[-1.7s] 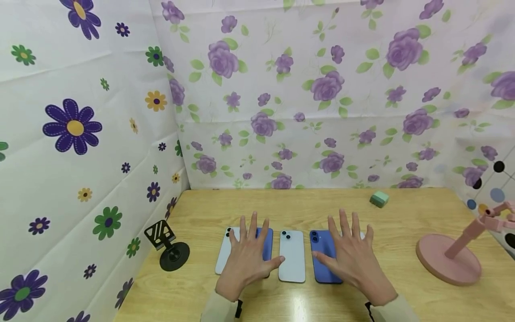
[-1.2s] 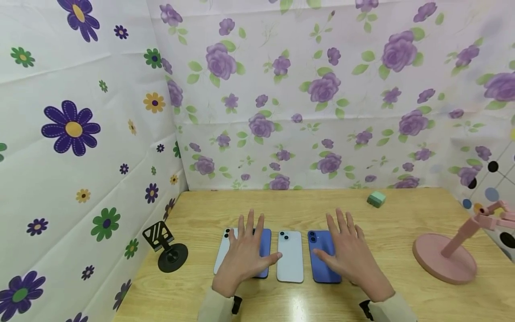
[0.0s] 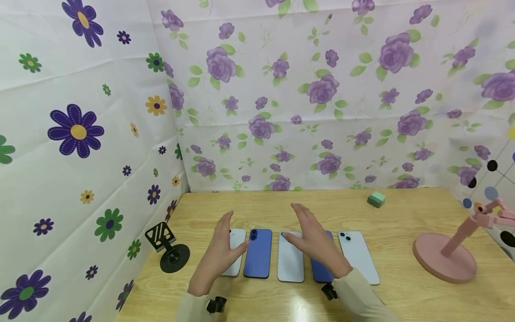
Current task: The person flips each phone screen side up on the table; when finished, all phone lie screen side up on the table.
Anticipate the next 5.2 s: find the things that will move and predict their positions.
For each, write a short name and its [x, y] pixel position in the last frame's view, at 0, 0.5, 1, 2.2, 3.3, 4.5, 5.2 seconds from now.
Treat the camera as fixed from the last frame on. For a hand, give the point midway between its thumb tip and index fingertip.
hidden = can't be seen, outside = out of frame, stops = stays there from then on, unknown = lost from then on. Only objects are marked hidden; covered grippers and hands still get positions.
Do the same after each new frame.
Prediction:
left hand: [238, 224] [228, 228] [220, 234] [222, 252] [226, 257] [228, 256] [236, 251]
right hand: [284, 217] [269, 215] [255, 215] [232, 228] [231, 228] [242, 228] [242, 227]

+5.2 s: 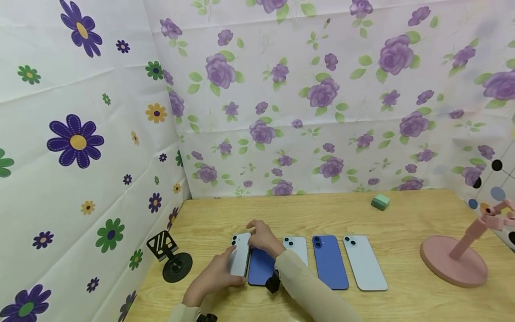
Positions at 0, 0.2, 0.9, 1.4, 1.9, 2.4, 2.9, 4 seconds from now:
white smartphone: [240, 256] [240, 254] [235, 254] [234, 255] [233, 255] [230, 254] [229, 256] [230, 259]
left hand: [239, 258] [240, 254] [237, 250] [235, 247] [231, 243] [225, 244] [220, 249] [222, 254]
right hand: [245, 233] [245, 231] [238, 233] [237, 232] [231, 237] [229, 241] [232, 243] [232, 246]

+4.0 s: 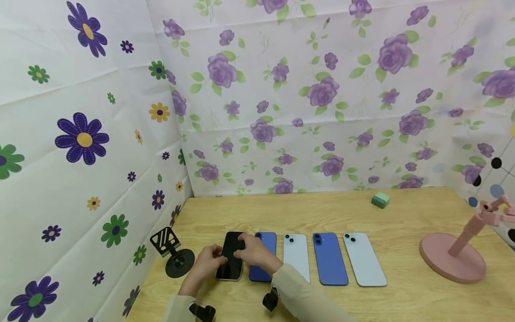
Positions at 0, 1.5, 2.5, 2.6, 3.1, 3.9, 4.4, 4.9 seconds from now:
left hand: [223, 251] [239, 238] [256, 257] [256, 258] [257, 260] [258, 260] [258, 259] [265, 251]
right hand: [234, 243] [251, 228] [261, 227] [262, 228] [262, 228] [267, 222] [269, 224] [271, 224]

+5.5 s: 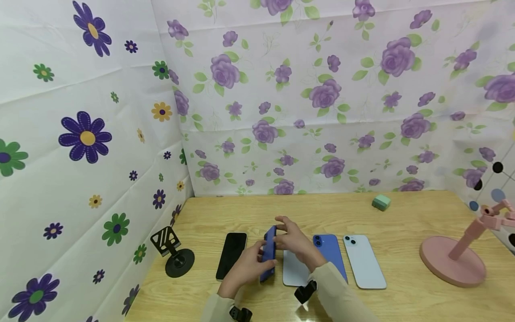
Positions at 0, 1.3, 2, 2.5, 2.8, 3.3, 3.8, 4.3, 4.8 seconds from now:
left hand: [269, 248] [260, 243] [252, 246] [250, 243] [251, 245] [251, 244] [252, 241] [263, 231] [284, 241]
right hand: [271, 225] [262, 235] [263, 237] [265, 236] [265, 238] [264, 240] [267, 238] [277, 226] [291, 225]

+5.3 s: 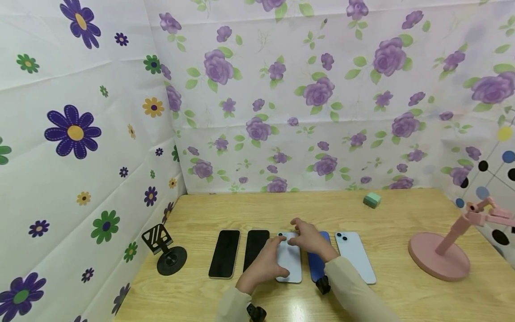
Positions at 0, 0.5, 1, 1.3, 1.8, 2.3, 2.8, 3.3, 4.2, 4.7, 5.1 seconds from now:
left hand: [284, 253] [283, 259] [282, 261] [283, 261] [289, 255] [292, 252] [290, 249] [288, 244] [281, 246] [274, 240] [274, 241]
right hand: [285, 230] [285, 235] [290, 231] [291, 228] [292, 228] [295, 227] [291, 230] [287, 229] [285, 240] [288, 244] [290, 243]

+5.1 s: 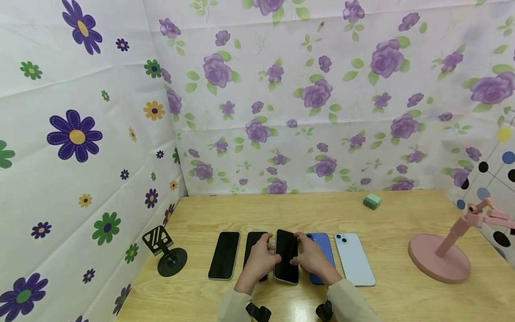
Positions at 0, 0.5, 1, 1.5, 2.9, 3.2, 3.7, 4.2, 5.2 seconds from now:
left hand: [273, 242] [275, 244] [275, 244] [283, 240] [317, 260] [316, 262] [314, 259] [313, 255] [318, 255]
right hand: [289, 244] [289, 245] [289, 245] [295, 235] [315, 231] [314, 230] [314, 230] [317, 226] [322, 221]

